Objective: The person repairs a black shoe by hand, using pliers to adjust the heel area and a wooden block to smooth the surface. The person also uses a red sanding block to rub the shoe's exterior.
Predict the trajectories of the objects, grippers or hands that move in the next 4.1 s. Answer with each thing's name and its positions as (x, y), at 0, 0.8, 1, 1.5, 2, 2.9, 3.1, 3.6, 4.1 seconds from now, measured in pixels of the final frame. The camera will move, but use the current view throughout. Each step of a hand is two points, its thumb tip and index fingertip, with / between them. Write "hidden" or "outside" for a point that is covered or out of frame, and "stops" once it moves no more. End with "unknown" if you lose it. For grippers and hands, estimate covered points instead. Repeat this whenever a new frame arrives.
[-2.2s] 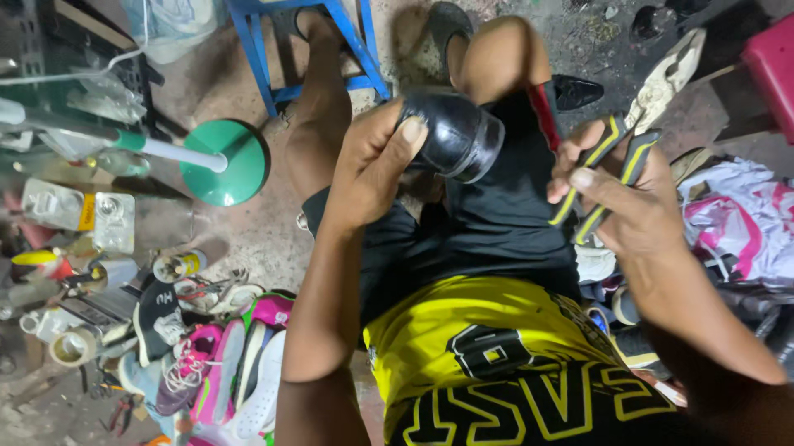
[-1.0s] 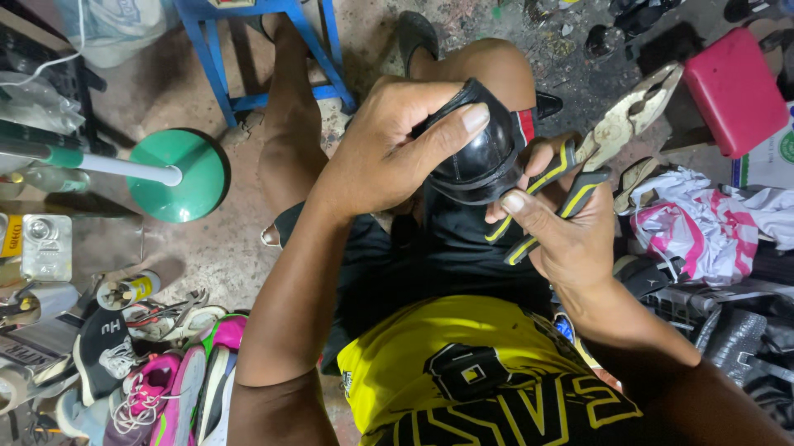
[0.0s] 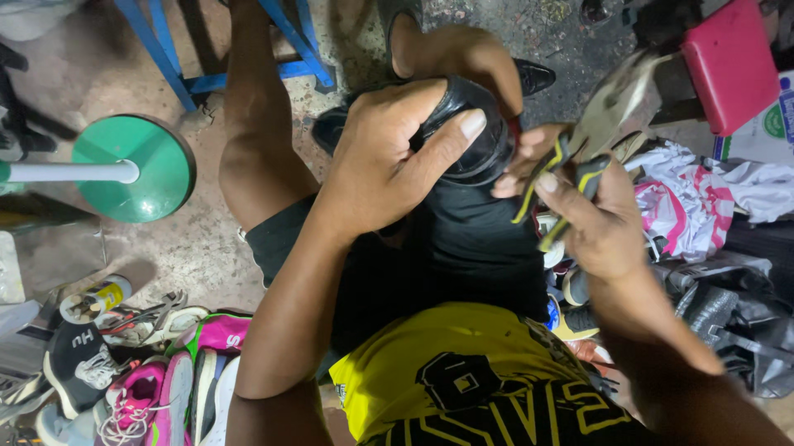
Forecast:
black leather shoe: (457, 130) (389, 132) (393, 134) (398, 129) (405, 130) (429, 142) (408, 146) (379, 156) (387, 136)
pliers with yellow and black handles: (586, 142) (540, 200) (542, 199) (530, 202) (517, 208) (536, 181) (523, 184) (509, 162) (509, 162)
left hand: (476, 125)/(456, 129) (521, 153)/(493, 146) (525, 162)/(500, 149) (526, 169)/(503, 157) (518, 182)/(496, 169) (415, 145)/(423, 129) (381, 139)/(397, 133) (364, 140)/(377, 141) (382, 113)/(392, 121)
right hand: (538, 183)/(531, 153) (542, 227)/(542, 176) (547, 227)/(546, 176) (542, 223)/(534, 179) (536, 228)/(531, 189) (532, 206)/(531, 162) (514, 182)/(508, 168) (607, 82)/(607, 57) outside

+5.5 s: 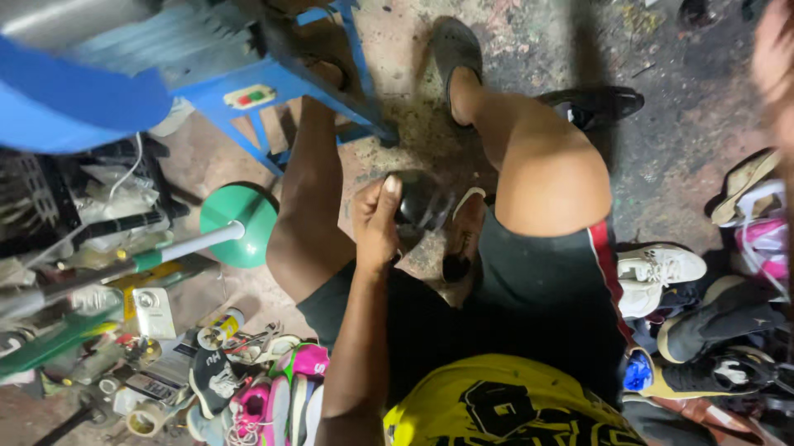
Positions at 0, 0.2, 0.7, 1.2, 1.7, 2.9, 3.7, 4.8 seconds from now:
black leather shoe: (419, 202) (437, 219) (440, 277) (468, 276) (495, 279) (476, 268) (485, 276) (492, 270)
red sanding block: hidden (711, 129) (645, 231) (606, 282) (583, 278) (574, 263) (613, 283) (560, 278)
left hand: (394, 180)/(406, 201) (412, 193)/(402, 220) (421, 255)/(436, 257) (459, 257)/(440, 273) (495, 266)/(491, 263) (522, 281)/(510, 274) (490, 280)/(502, 270) (474, 269)/(489, 258)

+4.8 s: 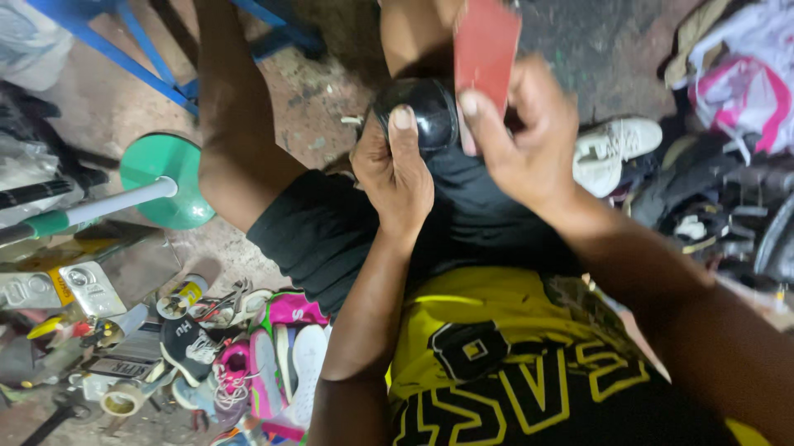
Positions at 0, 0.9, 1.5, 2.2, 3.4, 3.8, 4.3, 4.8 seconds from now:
black leather shoe: (422, 114) (417, 115) (418, 115) (397, 127) (414, 136) (430, 144) (426, 150) (420, 150)
red sanding block: (484, 64) (483, 67) (506, 61) (533, 37) hidden outside stops
left hand: (399, 113)/(417, 103) (386, 110)/(413, 117) (375, 112)/(402, 125) (358, 114)/(382, 137) (426, 75)/(387, 114) (444, 85)/(423, 107) (444, 88)/(436, 108) (436, 90)/(432, 112)
right hand: (470, 90)/(481, 96) (460, 91)/(477, 98) (508, 33)/(513, 48) outside/(531, 37) outside (453, 192)/(471, 146) (450, 202)/(454, 161) (447, 204)/(446, 163)

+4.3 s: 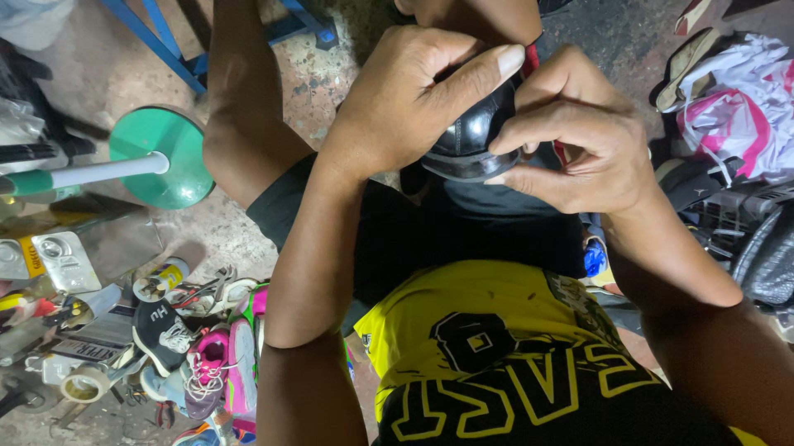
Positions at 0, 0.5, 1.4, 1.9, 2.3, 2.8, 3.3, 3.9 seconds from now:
black leather shoe: (474, 126) (464, 128) (439, 106) (432, 111) (420, 111) (353, 130) (347, 110) (320, 88)
left hand: (509, 61)/(486, 87) (496, 65)/(478, 93) (453, 39)/(434, 88) (451, 44)/(431, 82) (426, 59)/(409, 96) (325, 94)/(341, 120) (318, 74)/(340, 92) (297, 72)/(314, 89)
right hand: (489, 183)/(501, 140) (481, 187)/(488, 145) (459, 154)/(456, 117) (456, 161)/(461, 122) (457, 155)/(461, 106) (625, 46)/(640, 13) (550, 18)/(552, 11) (440, 21)/(439, 23)

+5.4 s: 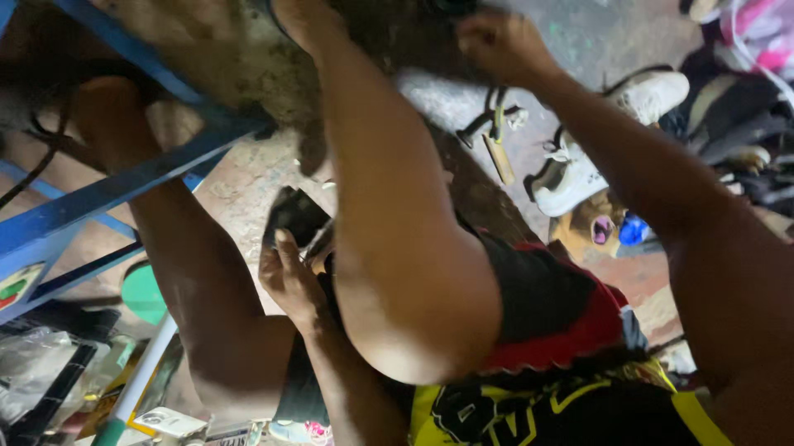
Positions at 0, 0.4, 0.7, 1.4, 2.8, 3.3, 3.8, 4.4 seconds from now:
black leather shoe: (298, 221) (291, 227) (280, 274) (390, 410) (388, 387) (386, 398) (391, 387) (397, 403)
cobbler's hammer with wooden handle: (499, 157) (498, 147) (518, 158) (618, 213) (523, 259) (529, 293) (523, 267) (511, 258)
left hand: (280, 230)/(286, 211) (270, 233)/(286, 232) (258, 295)/(264, 274) (371, 432)/(362, 399) (376, 415)/(384, 368) (381, 422)/(385, 380) (384, 420)/(388, 370) (384, 427)/(387, 374)
right hand: (441, 37)/(440, 29) (464, 151)/(495, 117) (462, 172)/(478, 123) (601, 299)/(597, 286) (505, 374)/(509, 358) (505, 439)/(509, 411) (510, 385)/(510, 366) (494, 370)/(495, 357)

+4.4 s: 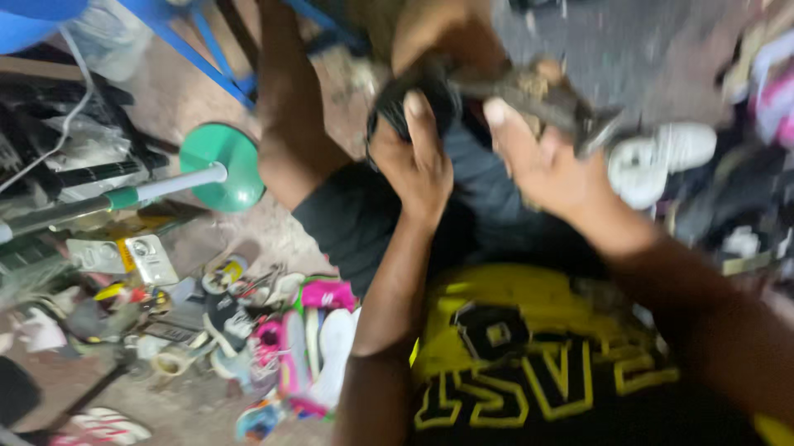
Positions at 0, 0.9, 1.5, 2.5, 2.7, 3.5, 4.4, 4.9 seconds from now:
black leather shoe: (419, 102) (412, 84) (417, 102) (456, 91) (475, 105) (502, 97) (427, 88) (427, 98)
cobbler's hammer with wooden handle: (533, 109) (527, 120) (530, 113) (629, 114) (628, 129) (619, 130) (583, 141) (570, 105)
left hand: (407, 99)/(421, 81) (393, 97)/(412, 77) (402, 93)/(422, 87) (448, 34)/(451, 74) (478, 61)/(487, 70) (528, 55)/(477, 76) (464, 62)/(458, 61) (444, 66)/(446, 58)
right hand: (497, 131)/(502, 111) (495, 137)/(505, 118) (492, 132)/(499, 119) (546, 124)/(596, 91) (552, 138)/(611, 94) (508, 152)/(584, 101) (554, 137)/(554, 124) (538, 111)/(543, 102)

